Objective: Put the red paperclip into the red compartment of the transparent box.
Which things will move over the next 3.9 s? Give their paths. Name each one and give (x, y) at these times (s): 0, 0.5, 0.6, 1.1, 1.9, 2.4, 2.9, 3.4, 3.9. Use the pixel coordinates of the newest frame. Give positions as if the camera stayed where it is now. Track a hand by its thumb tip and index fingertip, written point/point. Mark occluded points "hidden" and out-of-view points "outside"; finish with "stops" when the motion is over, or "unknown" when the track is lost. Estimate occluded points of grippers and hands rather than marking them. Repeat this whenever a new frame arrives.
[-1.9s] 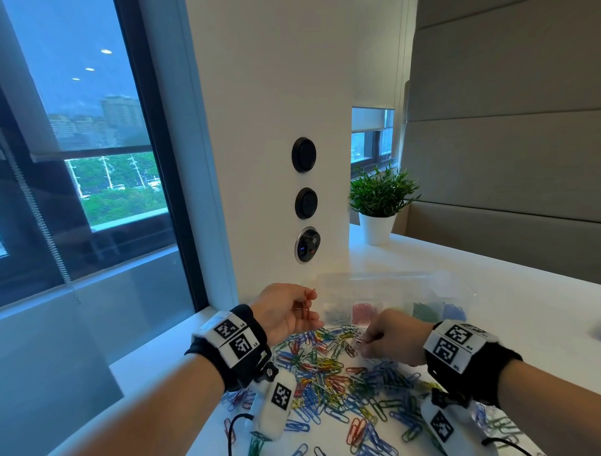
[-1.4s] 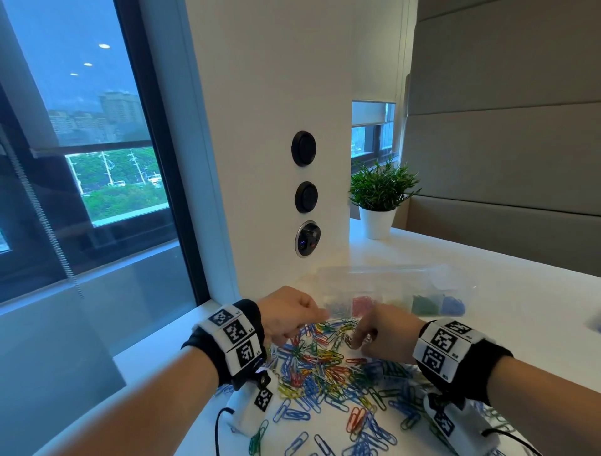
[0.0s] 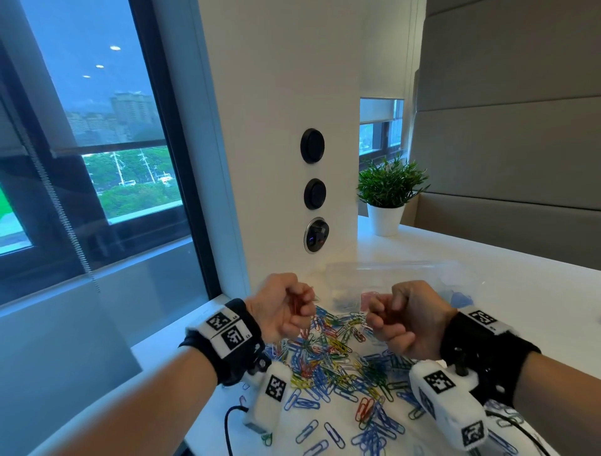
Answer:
bunch of red paperclips: hidden hidden hidden hidden hidden (303, 333) (293, 323) (303, 316) (307, 324)
left hand: (306, 297)/(306, 302) (294, 311)/(279, 323) (289, 319)/(279, 332) (310, 363)/(317, 359) (311, 359)/(314, 361) (311, 317)/(307, 328) (300, 300)/(301, 317) (304, 302)/(306, 317) (306, 311)/(306, 320)
right hand: (392, 314)/(384, 310) (327, 355)/(320, 355) (332, 350)/(326, 352) (350, 339)/(360, 344) (362, 345)/(363, 349) (354, 399)/(348, 396) (361, 395)/(358, 395) (386, 352)/(387, 344) (362, 376)/(368, 385)

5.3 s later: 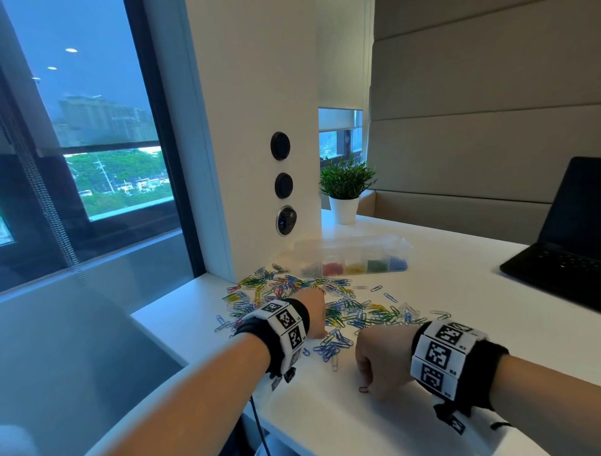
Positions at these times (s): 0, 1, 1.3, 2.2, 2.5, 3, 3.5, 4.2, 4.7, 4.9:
bunch of red paperclips: hidden (291, 249) (296, 248) (305, 240) (329, 254) hidden hidden hidden hidden hidden
bunch of red paperclips: hidden (357, 263) (355, 256) (329, 255) hidden hidden hidden hidden hidden hidden
left hand: (322, 329)/(317, 329) (291, 239)/(299, 239) (283, 224)/(312, 240) (296, 218)/(312, 231) (317, 214)/(323, 241) (327, 251)/(327, 259) (349, 285)/(351, 285) (340, 276)/(346, 277) (325, 267)/(332, 266) (330, 285)/(333, 292)
right hand: (361, 384)/(366, 381) (358, 235)/(333, 256) (359, 227)/(337, 248) (352, 240)/(341, 237) (361, 252)/(348, 254) (380, 259)/(370, 265) (375, 302)/(374, 306) (391, 277)/(383, 274) (371, 290)/(371, 298) (376, 320)/(378, 319)

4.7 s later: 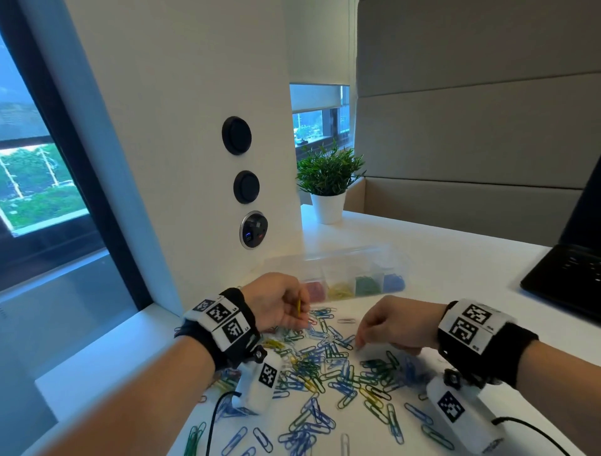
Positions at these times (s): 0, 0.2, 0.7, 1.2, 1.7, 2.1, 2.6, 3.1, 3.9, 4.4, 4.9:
bunch of yellow paperclips: (298, 307) hidden hidden hidden hidden (237, 316) hidden hidden hidden hidden hidden
bunch of yellow paperclips: hidden hidden hidden hidden (387, 330) hidden hidden hidden hidden hidden (294, 314)
left hand: (299, 301)/(307, 303) (305, 331)/(308, 342) (307, 380)/(311, 380) (303, 377)/(304, 377) (312, 375)/(310, 381) (248, 307)/(235, 312) (269, 327)/(265, 336) (277, 334)/(273, 342) (260, 337)/(258, 337) (259, 340)/(254, 342) (243, 326)/(225, 328)
right hand: (360, 335)/(360, 348) (367, 386)/(370, 382) (369, 394)/(366, 391) (361, 386)/(356, 388) (376, 332)/(384, 333) (315, 334)/(320, 346) (306, 343)/(307, 345) (296, 358)/(298, 356) (289, 356)/(284, 355) (295, 349)/(295, 355) (292, 319)/(301, 320)

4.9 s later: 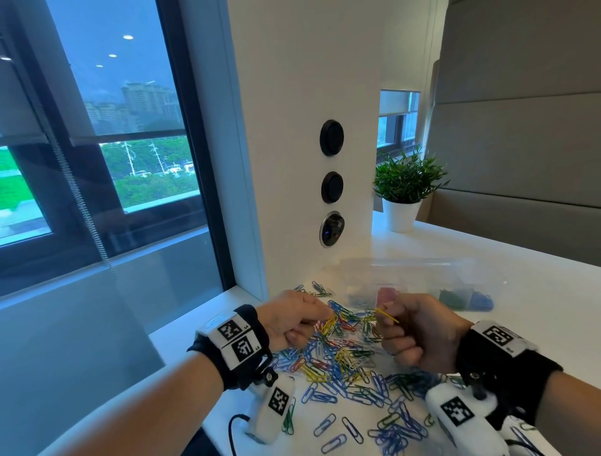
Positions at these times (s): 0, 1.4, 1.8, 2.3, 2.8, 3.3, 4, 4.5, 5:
bunch of yellow paperclips: (386, 314) hidden hidden hidden hidden hidden (393, 331) hidden hidden
left hand: (329, 318)/(316, 317) (316, 373)/(311, 376) (299, 317)/(284, 313) (315, 348)/(308, 351) (310, 365)/(309, 370) (309, 350)/(309, 351) (304, 308)/(293, 314) (328, 323)/(337, 339) (339, 361)/(342, 356)
right hand: (384, 319)/(394, 321) (366, 368)/(359, 369) (372, 336)/(387, 337) (354, 341)/(354, 352) (345, 354)/(339, 356) (345, 352)/(339, 355) (380, 326)/(389, 329) (383, 335)/(370, 346) (385, 336)/(370, 348)

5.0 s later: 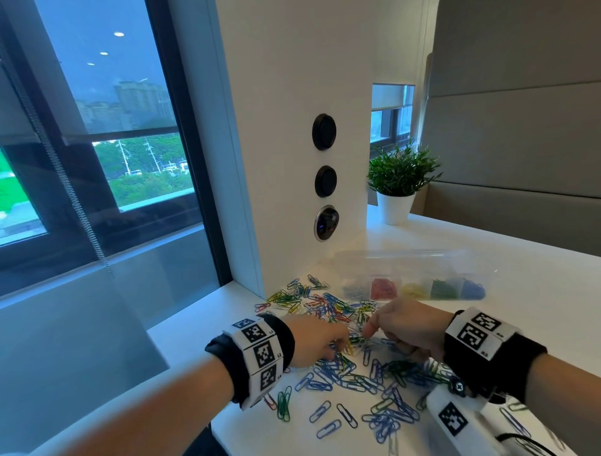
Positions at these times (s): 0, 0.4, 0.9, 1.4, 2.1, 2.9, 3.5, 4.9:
bunch of yellow paperclips: hidden hidden hidden (276, 307) (295, 301) (315, 295) hidden hidden
left hand: (334, 350)/(338, 346) (323, 328)/(320, 334) (306, 311)/(311, 320) (296, 286)/(294, 307) (349, 347)/(350, 344) (318, 290)/(309, 285) (335, 297)/(333, 303) (333, 310)/(330, 307)
right hand: (378, 325)/(364, 337) (344, 357)/(351, 357) (354, 349)/(354, 357) (376, 298)/(385, 308) (391, 310)/(381, 314) (374, 306)/(363, 308) (376, 303)/(378, 311) (377, 272)/(384, 286)

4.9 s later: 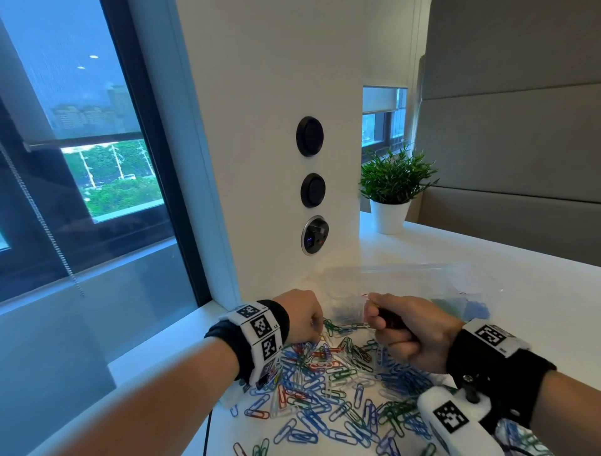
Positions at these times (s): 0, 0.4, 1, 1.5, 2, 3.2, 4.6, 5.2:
bunch of yellow paperclips: hidden hidden hidden (255, 292) hidden (218, 312) hidden hidden
left hand: (321, 337)/(318, 332) (320, 334)/(316, 333) (310, 341)/(306, 335) (266, 277)/(268, 285) (267, 333)/(273, 331) (231, 306)/(212, 310) (243, 327)/(257, 319) (256, 330)/(259, 322)
right hand: (369, 295)/(378, 313) (366, 309)/(373, 321) (372, 319)/(370, 332) (338, 325)/(326, 333) (304, 335)/(288, 334) (284, 329)/(282, 330) (284, 311)/(266, 319) (297, 308)/(291, 315)

